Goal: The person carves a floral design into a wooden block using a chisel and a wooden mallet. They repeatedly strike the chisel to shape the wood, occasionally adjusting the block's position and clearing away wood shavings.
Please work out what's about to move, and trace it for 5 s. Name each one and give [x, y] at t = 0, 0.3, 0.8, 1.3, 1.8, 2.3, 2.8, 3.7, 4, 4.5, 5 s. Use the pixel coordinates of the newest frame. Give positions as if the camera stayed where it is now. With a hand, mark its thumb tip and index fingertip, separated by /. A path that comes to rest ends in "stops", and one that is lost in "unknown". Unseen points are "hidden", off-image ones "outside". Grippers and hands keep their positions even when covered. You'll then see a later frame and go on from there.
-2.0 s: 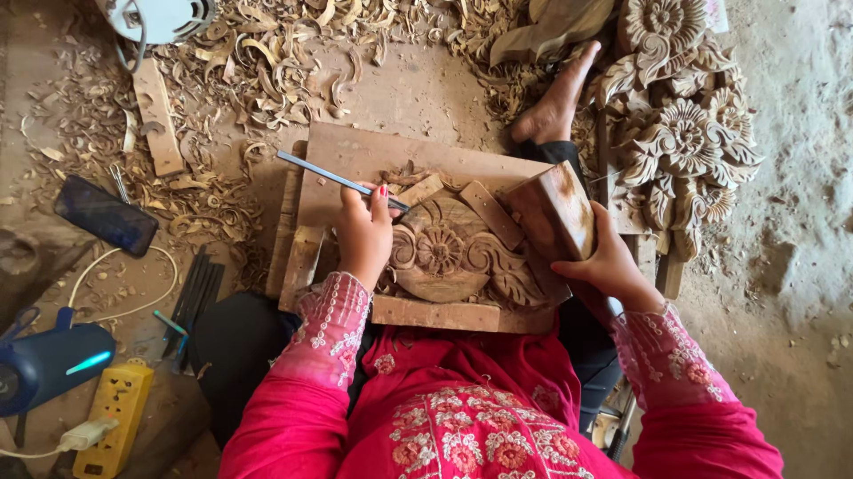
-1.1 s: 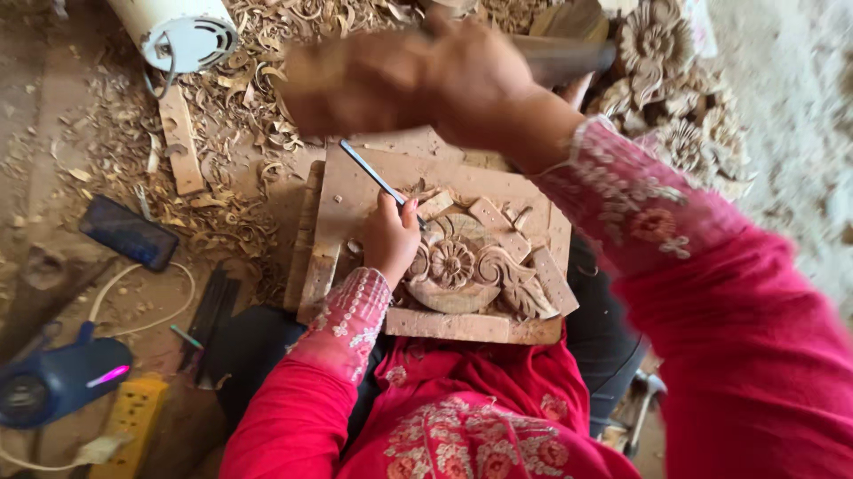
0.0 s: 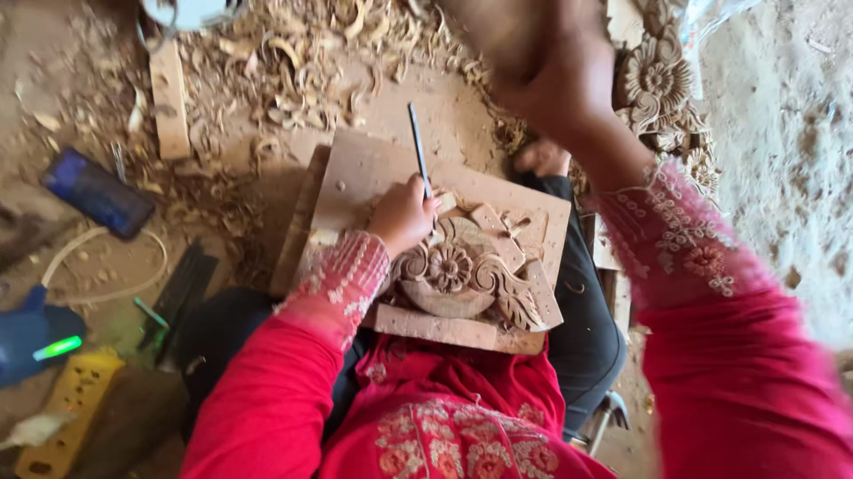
thin metal chisel: [421, 162] [444, 170] [436, 156] [441, 158] [436, 212] [430, 270] [379, 204] [416, 178] [426, 176] [453, 171] [466, 182]
wooden mallet: [513, 33] [526, 75] [643, 72] [564, 69] [628, 140] [542, 326] [543, 313] [590, 221] [487, 91] [596, 106] [577, 117]
left hand: [436, 202]/[424, 196] [444, 212]/[436, 207] [443, 194]/[430, 188] [443, 201]/[435, 195] [440, 224]/[436, 217] [464, 285]/[464, 285] [412, 209]/[409, 212] [437, 208]/[430, 205] [442, 205]/[433, 206] [454, 208]/[446, 203] [455, 217]/[446, 204]
right hand: [484, 82]/outside [534, 107]/[539, 35] [622, 90]/[737, 3] [540, 69]/[612, 3] [586, 211]/[679, 150] [536, 378]/[580, 303] [531, 361]/[582, 294] [562, 264]/[652, 209] [536, 125]/[499, 63] [570, 77]/[602, 51] [576, 153]/[614, 96]

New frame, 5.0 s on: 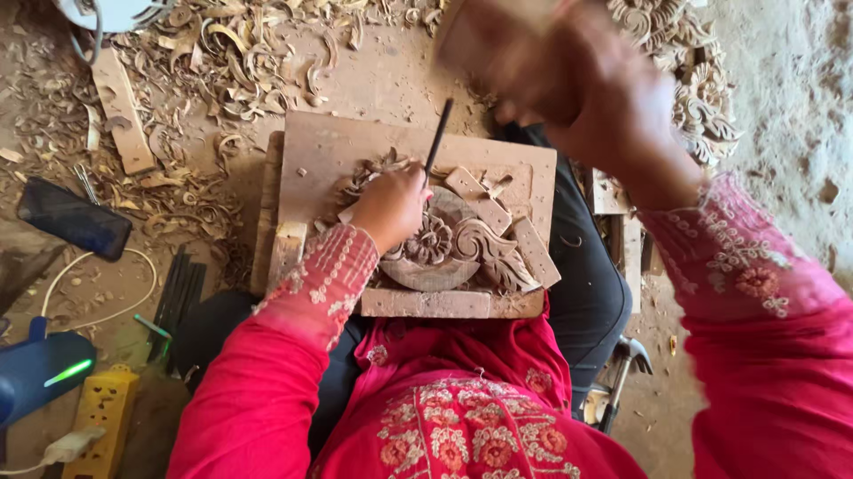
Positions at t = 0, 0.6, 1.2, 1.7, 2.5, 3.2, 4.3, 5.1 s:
thin metal chisel: [433, 153] [349, 244] [344, 248] [466, 335] [372, 262] [431, 223] [496, 132] [514, 125]
wooden mallet: [520, 64] [579, 241] [532, 310] [571, 299] [579, 249] [578, 260] [567, 250] [644, 77]
left hand: [427, 191]/[417, 180] [372, 266]/[369, 265] [387, 238]/[383, 232] [471, 315]/[472, 315] [388, 288]/[354, 253] [439, 236]/[442, 229] [489, 164]/[479, 155] [482, 166]/[484, 154]
right hand: [528, 104]/[552, 32] [575, 295]/[615, 233] [540, 352]/[564, 293] [559, 349]/[616, 283] [570, 299]/[621, 226] [577, 309]/[612, 237] [561, 303]/[606, 238] [644, 110]/[735, 50]

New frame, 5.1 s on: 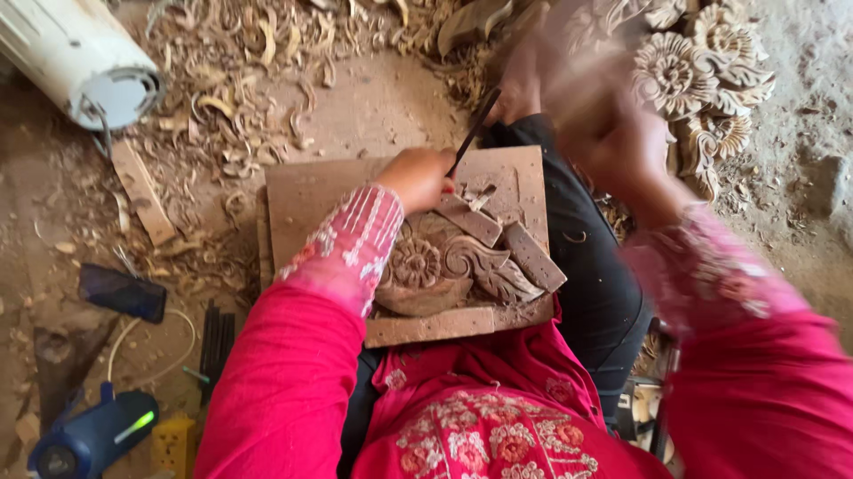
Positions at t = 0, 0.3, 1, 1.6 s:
thin metal chisel: [468, 141] [459, 143] [436, 160] [423, 182]
wooden mallet: [576, 73] [619, 69] [553, 62] [611, 66]
left hand: [443, 188]/[443, 175] [446, 189]/[438, 177] [437, 194]/[428, 183] [427, 208]/[416, 190]
right hand: [586, 105]/[663, 27] [596, 91]/[714, 25] [557, 111]/[555, 61] [539, 111]/[636, 19]

